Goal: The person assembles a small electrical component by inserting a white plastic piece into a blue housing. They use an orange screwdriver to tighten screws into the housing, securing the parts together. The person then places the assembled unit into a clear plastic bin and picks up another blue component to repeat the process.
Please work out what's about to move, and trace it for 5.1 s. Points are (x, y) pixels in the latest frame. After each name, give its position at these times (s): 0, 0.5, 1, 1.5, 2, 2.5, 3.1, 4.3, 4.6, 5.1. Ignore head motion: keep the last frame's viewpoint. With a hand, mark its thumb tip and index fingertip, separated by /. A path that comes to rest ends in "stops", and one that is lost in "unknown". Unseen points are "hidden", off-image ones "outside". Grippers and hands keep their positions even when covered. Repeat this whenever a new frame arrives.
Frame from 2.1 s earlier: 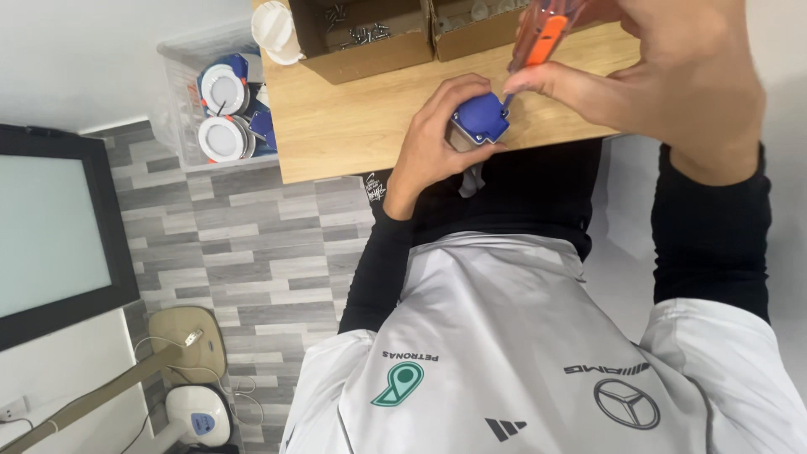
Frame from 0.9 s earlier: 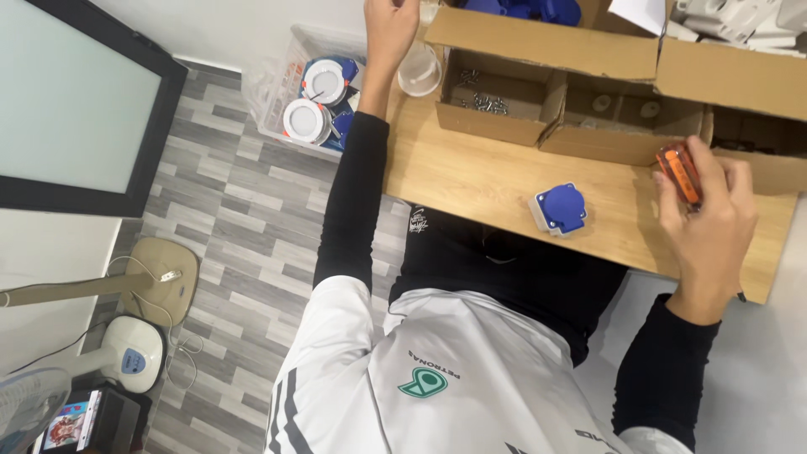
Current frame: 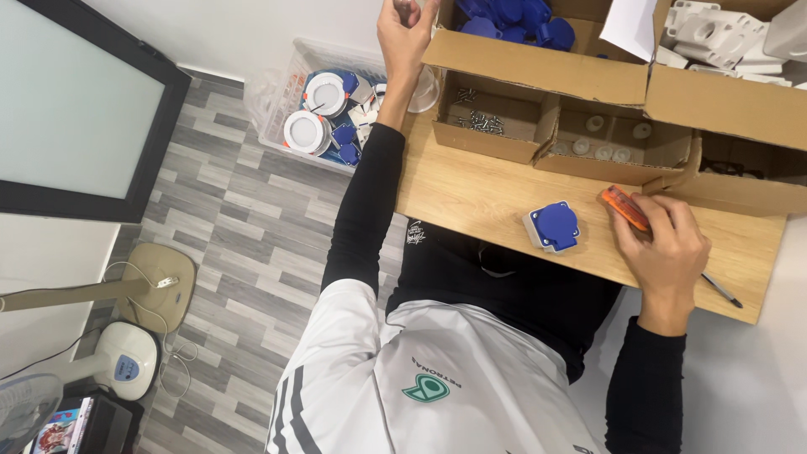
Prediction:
assembled blue and white socket: (552, 227) (552, 227) (552, 227) (552, 227) (552, 227) (552, 227) (559, 229) (574, 217) (569, 218) (565, 218)
clear glass mug: (411, 9) (421, 4) (419, 3) (423, 2) (409, 33) hidden hidden hidden hidden hidden
left hand: outside/(414, 17) (440, 5)/(417, 11) (438, 11)/(409, 20) (439, 9)/(423, 12) (429, 26)/(405, 20) (564, 246)/(557, 192) (569, 260)/(586, 205) (572, 226)/(583, 194) (574, 237)/(579, 177) (569, 227)/(579, 198)
right hand: (613, 199)/(634, 200) (612, 199)/(634, 202) (610, 199)/(631, 201) (610, 197)/(630, 202) (608, 208)/(630, 199) (612, 214)/(633, 199) (602, 223)/(609, 208) (587, 237)/(605, 185) (570, 235)/(602, 190) (589, 232)/(594, 189)

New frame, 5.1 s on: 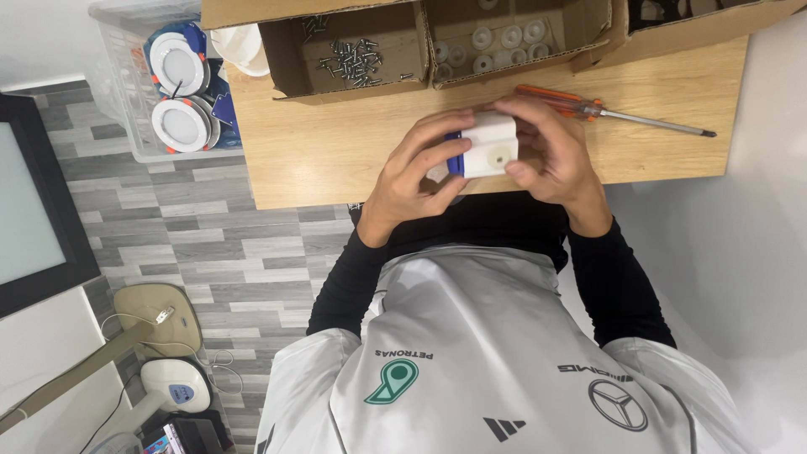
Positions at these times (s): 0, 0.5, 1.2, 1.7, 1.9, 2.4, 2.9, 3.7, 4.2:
assembled blue and white socket: (483, 145) (481, 153) (485, 152) (478, 155) (477, 152) (482, 144) (483, 148) (478, 147) (419, 170)
left hand: (482, 172)/(478, 140) (487, 192)/(469, 119) (485, 188)/(470, 119) (491, 191)/(474, 113) (490, 191)/(470, 111) (484, 175)/(469, 122) (481, 175)/(469, 129) (484, 188)/(473, 119) (413, 216)/(383, 151)
right hand: (510, 165)/(502, 103) (509, 189)/(509, 107) (495, 183)/(511, 108) (488, 181)/(498, 115) (483, 182)/(497, 117) (494, 174)/(505, 104) (497, 181)/(502, 105) (492, 184)/(496, 130) (490, 189)/(488, 121)

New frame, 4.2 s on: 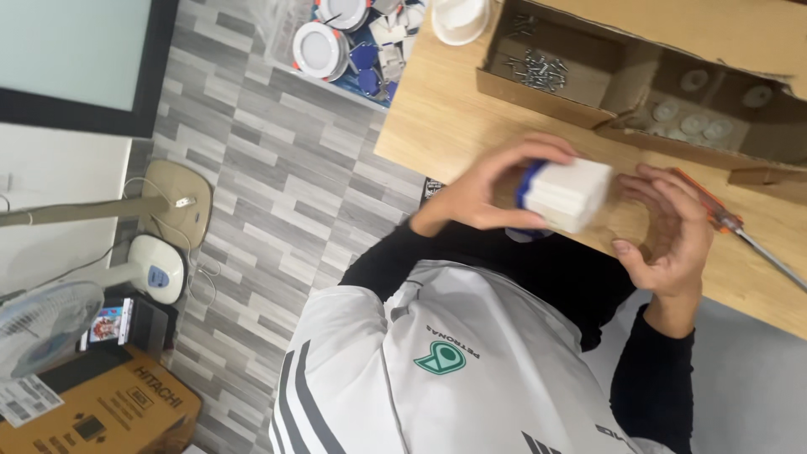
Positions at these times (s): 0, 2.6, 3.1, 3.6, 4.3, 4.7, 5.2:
right hand: (618, 241)/(659, 183) (592, 221)/(598, 196) (609, 222)/(609, 201) outside outside outside unknown

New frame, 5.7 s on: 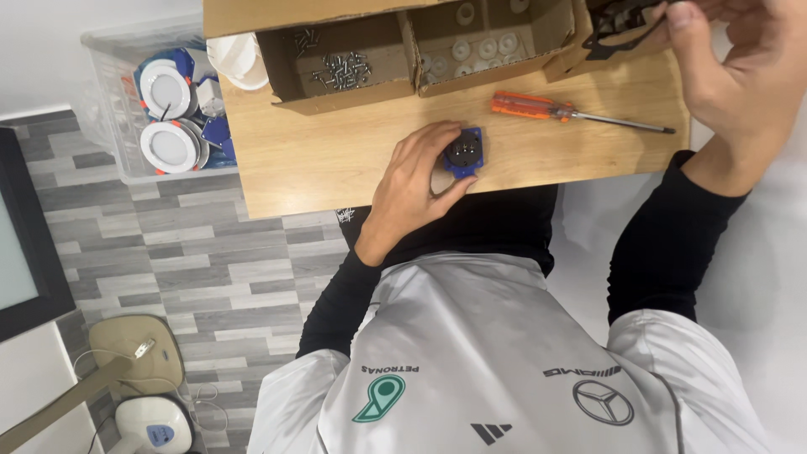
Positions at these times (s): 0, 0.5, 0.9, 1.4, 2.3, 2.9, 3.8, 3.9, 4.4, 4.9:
black square gasket: (624, 32) (503, 130) (473, 150) (471, 139) (468, 141) (469, 144) (471, 144) (471, 144) (471, 150) (467, 150)
left hand: (476, 177)/(459, 135) (457, 163)/(443, 141) (459, 169)/(461, 167) (455, 154)/(461, 157) (455, 156)/(465, 156) (455, 157)/(463, 159) (459, 158)/(463, 156) (459, 160)/(462, 160) (456, 167)/(459, 170) (475, 178)/(447, 149)
right hand: outside (527, 111)/(527, 98) (491, 136)/(494, 121) (489, 152)/(493, 132) (485, 152)/(485, 150) (486, 153)/(485, 153) (483, 152)/(484, 155) (484, 154)/(485, 158) stops

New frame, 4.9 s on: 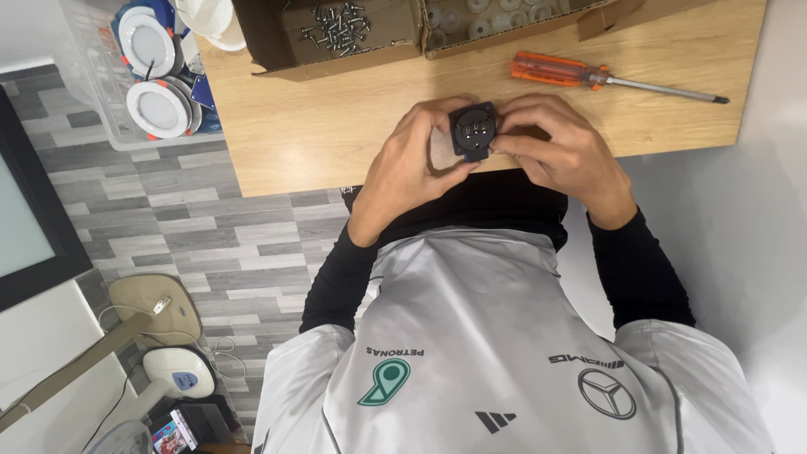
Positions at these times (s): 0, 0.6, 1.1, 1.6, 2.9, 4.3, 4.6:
left hand: (481, 163)/(450, 132) (471, 161)/(446, 141) (470, 160)/(446, 142) (461, 142)/(457, 119) (458, 129)/(458, 104) (472, 169)/(476, 114) (473, 170)/(478, 117)
right hand: (492, 142)/(489, 146) (498, 114)/(497, 106) (484, 111)/(491, 110) (490, 116)/(502, 104) (501, 129)/(498, 94) (486, 167)/(493, 106) (486, 164)/(495, 106)

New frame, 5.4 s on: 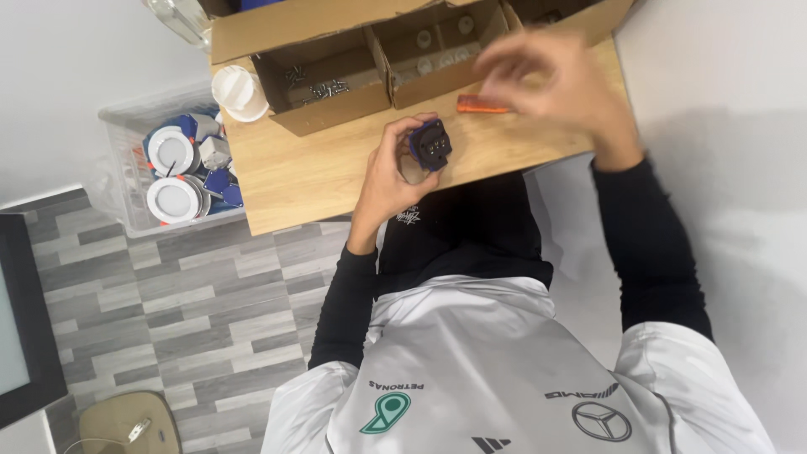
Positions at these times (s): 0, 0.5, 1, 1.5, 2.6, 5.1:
blue socket cover with black core: (430, 145) (425, 137) (425, 138) (392, 150) (432, 147) (430, 152)
black square gasket: (431, 144) (426, 137) (426, 138) (396, 149) hidden hidden
white plastic socket housing: hidden hidden hidden (455, 143) (433, 151) (429, 163)
left hand: (443, 173)/(424, 122) (442, 164)/(413, 114) (441, 162)/(419, 113) (406, 172)/(381, 123) (445, 171)/(428, 128) (456, 180)/(440, 137)

